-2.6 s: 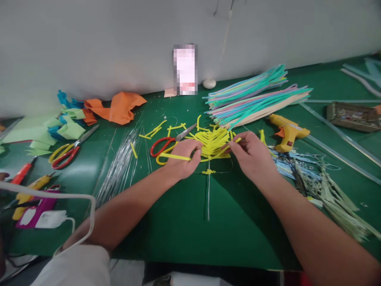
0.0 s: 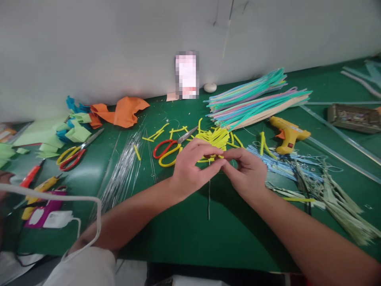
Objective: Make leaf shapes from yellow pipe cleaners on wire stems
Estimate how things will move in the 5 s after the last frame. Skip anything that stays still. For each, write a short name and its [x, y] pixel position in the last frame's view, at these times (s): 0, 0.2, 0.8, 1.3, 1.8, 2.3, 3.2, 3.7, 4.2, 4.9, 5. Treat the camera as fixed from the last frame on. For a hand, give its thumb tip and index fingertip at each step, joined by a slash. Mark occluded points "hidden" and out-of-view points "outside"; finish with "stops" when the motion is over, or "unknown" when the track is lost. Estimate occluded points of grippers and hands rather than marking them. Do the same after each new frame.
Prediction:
yellow pipe cleaner leaf on wire stem: [213, 141] [213, 141] [213, 144] [212, 147] [214, 149] [212, 150] [212, 150] [212, 150] [212, 148] stops
long yellow pipe cleaner: [208, 160] [207, 161] [217, 156] [215, 157] [216, 161] [213, 159] [213, 159] [213, 160] [212, 158] stops
left hand: [224, 159]/[224, 156] [222, 158]/[222, 158] [211, 147]/[212, 148] [209, 140]/[207, 142] [212, 143]/[209, 145] [205, 134]/[201, 137] [203, 135]/[200, 138] [190, 140]/[197, 137] [216, 165]/[213, 163] [204, 162]/[209, 158] [203, 161]/[209, 157]
right hand: [218, 160]/[219, 160] [217, 158]/[218, 161] [212, 164]/[211, 158] [205, 164]/[212, 160] [207, 169]/[208, 168] [209, 170]/[207, 172] [209, 171]/[209, 173] [210, 169]/[209, 172] [213, 169]/[208, 169] [215, 167]/[214, 167] [216, 167]/[215, 167]

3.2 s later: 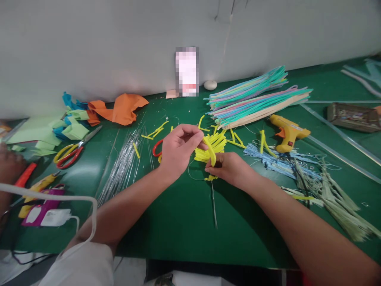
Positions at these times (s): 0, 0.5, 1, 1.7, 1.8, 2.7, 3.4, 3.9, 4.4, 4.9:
yellow pipe cleaner leaf on wire stem: [212, 148] [212, 148] [212, 146] [212, 144] [212, 144] [213, 142] [215, 142] [216, 140] [220, 139] [222, 138]
long yellow pipe cleaner: [213, 157] [213, 158] [212, 156] [210, 155] [211, 154] [220, 152] [225, 154] [207, 155] [207, 154] [208, 147]
left hand: [204, 133]/[200, 135] [191, 137]/[197, 135] [216, 163]/[213, 161] [204, 160]/[209, 156] [203, 159]/[209, 155] [209, 151]/[196, 137] [213, 160]/[213, 153] [216, 161]/[212, 153] [216, 162]/[216, 154] [218, 167]/[217, 156]
right hand: [208, 169]/[209, 171] [210, 167]/[208, 170] [213, 167]/[208, 167] [215, 165]/[214, 165] [216, 165]/[215, 165] [218, 156]/[213, 155] [219, 156]/[216, 153] [217, 157]/[214, 153] [215, 160]/[210, 151] [217, 157]/[216, 153]

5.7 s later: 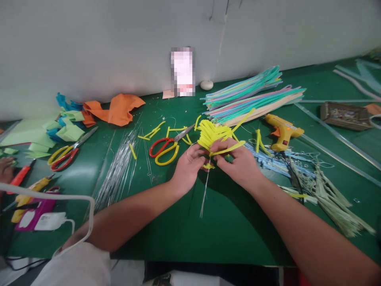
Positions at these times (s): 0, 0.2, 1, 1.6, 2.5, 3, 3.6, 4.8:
yellow pipe cleaner leaf on wire stem: [213, 137] [212, 138] [214, 141] [214, 139] [213, 142] [214, 141] [213, 141] [208, 131]
long yellow pipe cleaner: [219, 151] [214, 149] [211, 155] [212, 155] [211, 154] [213, 153] [215, 147] [213, 145]
left hand: [207, 159]/[206, 147] [202, 155]/[191, 133] [212, 161]/[210, 160] [211, 157]/[209, 158] [207, 156]/[209, 157] [210, 155]/[209, 155] [202, 147]/[198, 147] [194, 138]/[186, 140]
right hand: [219, 157]/[212, 152] [218, 156]/[211, 154] [216, 158]/[212, 155] [219, 155]/[212, 152] [221, 159]/[217, 155] [221, 155]/[216, 152] [221, 149]/[216, 146] [220, 149]/[218, 147]

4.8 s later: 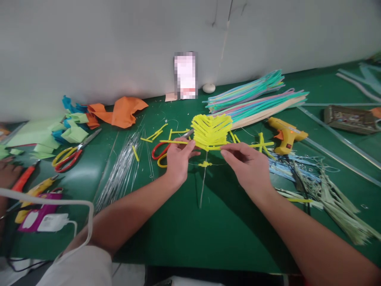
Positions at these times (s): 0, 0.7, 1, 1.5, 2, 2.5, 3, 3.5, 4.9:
yellow pipe cleaner leaf on wire stem: [211, 133] [206, 131] [201, 128] [205, 128] [210, 130] [215, 132] [229, 129] [217, 130] [231, 125]
long yellow pipe cleaner: [215, 148] [208, 146] [206, 143] [213, 143] [218, 145] [226, 147] [239, 140] [232, 146] [234, 146]
left hand: [196, 141]/[189, 143] [190, 139]/[183, 141] [186, 138]/[180, 140] [192, 142]/[184, 143] [196, 144]/[188, 145] [202, 148]/[193, 145] [199, 153]/[192, 172] [212, 152]/[215, 148] [190, 149]/[180, 135]
right hand: [223, 152]/[221, 150] [229, 145]/[230, 148] [236, 144]/[231, 155] [228, 146]/[237, 138] [223, 147]/[219, 151] [212, 154]/[214, 154] [222, 148]/[224, 150] [213, 154]/[215, 152] [226, 146]/[227, 150]

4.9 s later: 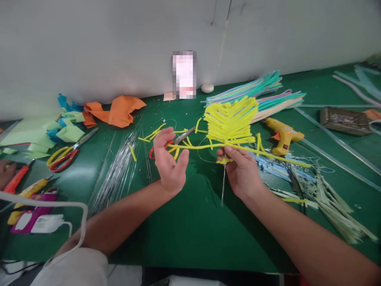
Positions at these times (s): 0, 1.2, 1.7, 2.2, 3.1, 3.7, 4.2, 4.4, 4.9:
yellow pipe cleaner leaf on wire stem: [229, 125] [222, 128] [221, 127] [218, 128] [219, 127] [223, 125] [219, 127] stops
left hand: [188, 149]/[178, 135] [191, 143]/[185, 137] [208, 151]/[204, 143] [201, 146]/[202, 150] [202, 146]/[202, 151] [201, 145]/[205, 156] [198, 146]/[197, 150] [199, 147]/[197, 147] [199, 145]/[196, 141]
right hand: [224, 147]/[225, 150] [222, 147]/[228, 162] [222, 147]/[226, 163] [218, 150]/[222, 162] [219, 150]/[222, 164] [222, 148]/[225, 162] [220, 149]/[223, 163] [219, 150]/[222, 163] [216, 151]/[219, 164]

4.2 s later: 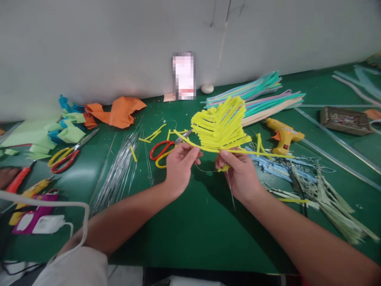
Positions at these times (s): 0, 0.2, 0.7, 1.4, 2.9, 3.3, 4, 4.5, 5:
long yellow pipe cleaner: [229, 151] [228, 151] [230, 153] [237, 156] [238, 155] [236, 155] [237, 155] [239, 157] [239, 152]
left hand: [199, 147]/[197, 151] [199, 148]/[197, 148] [199, 146]/[196, 142] [199, 146]/[195, 145] [204, 147]/[202, 144] [203, 147]/[196, 142] [202, 146]/[199, 149] [202, 145]/[198, 148] [206, 148]/[202, 152]

